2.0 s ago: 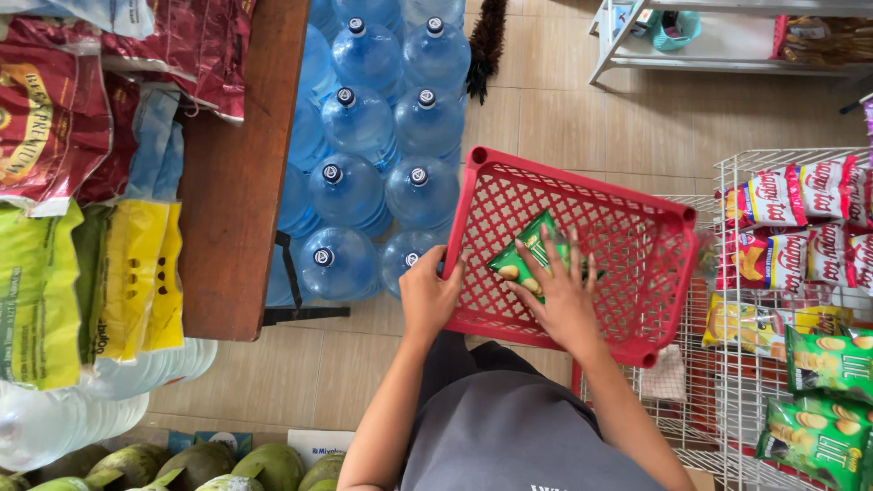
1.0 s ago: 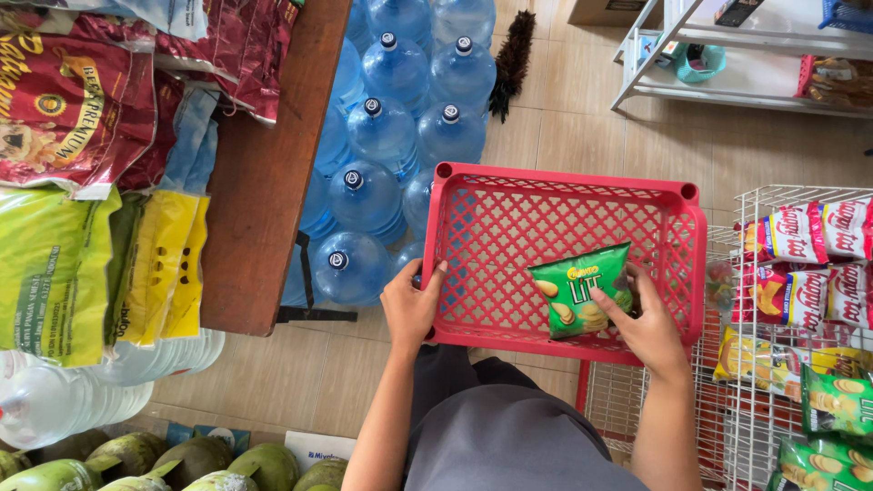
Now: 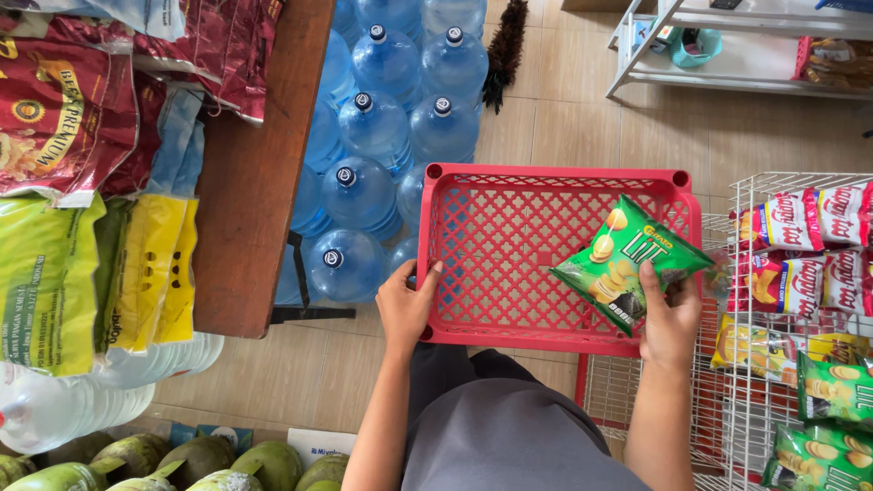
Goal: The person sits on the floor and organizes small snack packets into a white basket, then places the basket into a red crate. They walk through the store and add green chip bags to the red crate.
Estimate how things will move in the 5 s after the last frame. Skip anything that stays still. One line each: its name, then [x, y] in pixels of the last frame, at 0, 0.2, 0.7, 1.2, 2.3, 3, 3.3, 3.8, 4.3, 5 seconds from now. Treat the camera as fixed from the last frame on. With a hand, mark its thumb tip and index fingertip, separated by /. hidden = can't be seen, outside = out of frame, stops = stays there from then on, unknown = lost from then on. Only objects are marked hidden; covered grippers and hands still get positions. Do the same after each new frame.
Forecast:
red plastic basket: [559, 259] [556, 254] [553, 253] [612, 297] [675, 407] [640, 394] [634, 394] [636, 397] [655, 395] [655, 386]
green Lite chip bag: [629, 263] [634, 263] [577, 262] [645, 283] [695, 398] [658, 386] [654, 382] [663, 380] [687, 378] [686, 373]
green Lite chip bag: [821, 460] [821, 460] [821, 460] [821, 460] [821, 460] [766, 451] [604, 374] [626, 400] [641, 398] [646, 392]
green Lite chip bag: hidden hidden hidden hidden outside outside outside [872, 472] [706, 353] [712, 333]
left hand: [438, 264]/[429, 260] [436, 262]/[429, 259] [434, 263]/[427, 257] [511, 249]/[501, 247] [668, 307]/[659, 299] [633, 307]/[626, 299] [624, 309]/[613, 303] [613, 313]/[602, 306] [624, 319]/[636, 287] [628, 305]/[645, 285]
right hand: [648, 269]/[659, 254] [652, 268]/[664, 255] [592, 262]/[609, 238] [667, 294]/[692, 276] outside [781, 469]/[778, 476] [770, 450]/[763, 457] [822, 484]/[816, 487] [681, 395]/[689, 392] [710, 387]/[708, 389]

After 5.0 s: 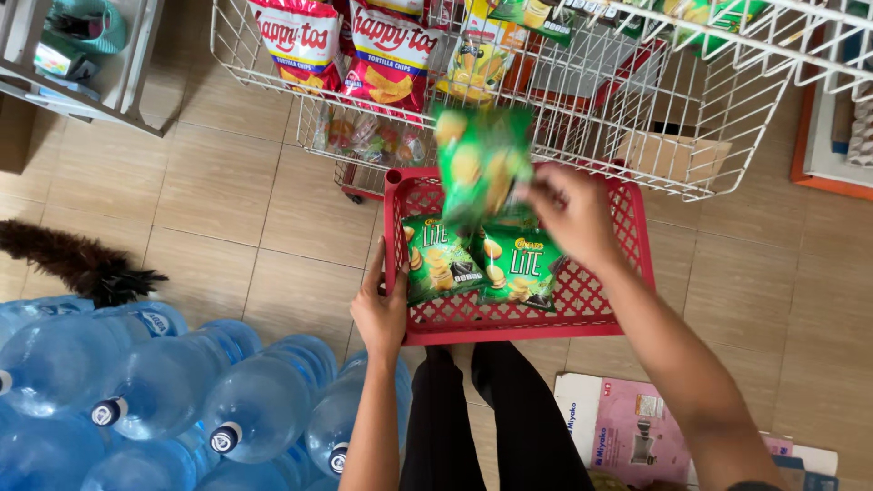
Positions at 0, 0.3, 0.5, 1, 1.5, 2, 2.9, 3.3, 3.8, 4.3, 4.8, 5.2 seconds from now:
red plastic basket: [516, 255] [512, 258] [510, 254] [517, 261] [536, 266] [543, 259] [537, 289] [505, 347] [512, 273] [534, 196] [527, 171] [535, 151]
green Lite chip bag: [502, 206] [499, 208] [498, 203] [502, 209] [526, 213] [532, 204] [520, 231] [483, 270] [460, 179] [483, 132] [477, 117] [482, 104]
green Lite chip bag: [522, 265] [528, 271] [522, 265] [527, 272] [542, 274] [546, 264] [516, 276] [489, 341] [478, 244] [538, 181] [536, 150] [558, 104]
green Lite chip bag: [439, 256] [442, 243] [442, 244] [451, 250] [484, 256] [492, 243] [473, 287] [411, 363] [394, 288] [452, 242] [465, 209] [509, 202]
green Lite chip bag: [483, 164] [453, 284] [442, 297] [448, 307] [461, 306] [467, 294] [461, 332] [403, 413] [408, 344] [501, 290] [520, 265] [584, 223]
green Lite chip bag: [535, 14] [535, 14] [535, 14] [578, 89] [619, 270] [621, 263] [615, 262] [620, 333] [619, 203] [644, 99] [621, 72] hidden
green Lite chip bag: [709, 19] [709, 19] [709, 19] [709, 19] [709, 19] [687, 8] [563, 300] [547, 398] [554, 291] [614, 204] [616, 163] [628, 111]
left hand: [404, 268]/[378, 239] [399, 272]/[377, 242] [397, 269]/[376, 237] [399, 277]/[376, 245] [428, 270]/[403, 243] [434, 259]/[412, 227] [422, 295]/[393, 268] [356, 367]/[322, 328] [353, 318]/[309, 266] [451, 288]/[392, 251] [447, 269]/[389, 239] [412, 239]/[378, 216]
right hand: [522, 195]/[524, 193] [552, 134]/[559, 125] [549, 35]/[571, 26] [595, 152]/[595, 150] [686, 226]/[694, 211] [681, 42]/outside [577, 279]/[590, 216] [638, 366]/[656, 305] [644, 369]/[691, 320] [545, 303]/[601, 258] [569, 268]/[587, 244] [625, 215]/[624, 199]

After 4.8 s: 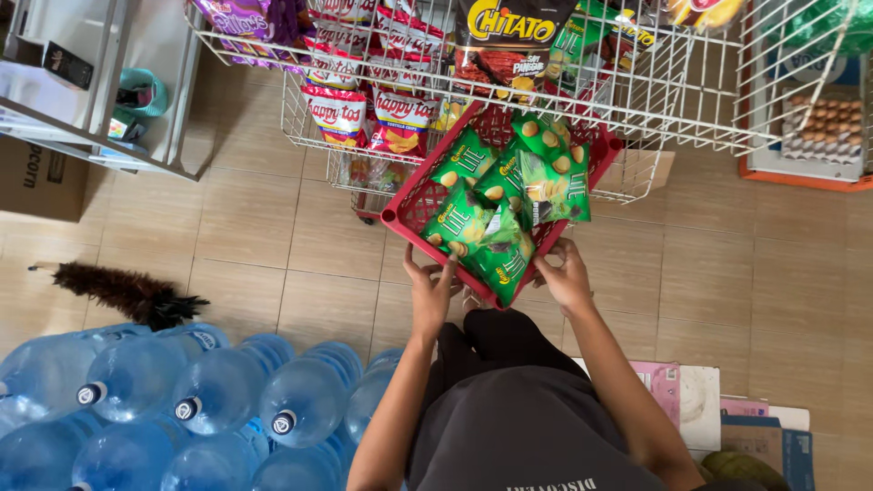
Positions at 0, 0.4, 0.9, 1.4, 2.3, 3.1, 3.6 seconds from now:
red plastic basket: [499, 194] [503, 180] [508, 164] [508, 175] stops
green Lite chip bag: [464, 161] [466, 153] [478, 141] stops
green Lite chip bag: [503, 180] [514, 151] [523, 140] stops
green Lite chip bag: [461, 221] [487, 215] [501, 190] [500, 199] stops
green Lite chip bag: [502, 256] [541, 224] [548, 192] [544, 203] [537, 211] [521, 237] [493, 306]
green Lite chip bag: [555, 184] [558, 152] [567, 135] [565, 142] stops
left hand: [453, 261]/[411, 246] [428, 243]/[403, 231] [431, 229]/[413, 217] [446, 241]/[452, 224] [487, 229]/[477, 213] [456, 231]/[463, 224] [462, 319]/[445, 260]
right hand: [537, 256]/[549, 239] [569, 216]/[571, 206] [537, 227]/[566, 187] [568, 229]/[559, 212] [555, 223]/[564, 187] [571, 209]/[572, 222] [515, 289]/[514, 283]

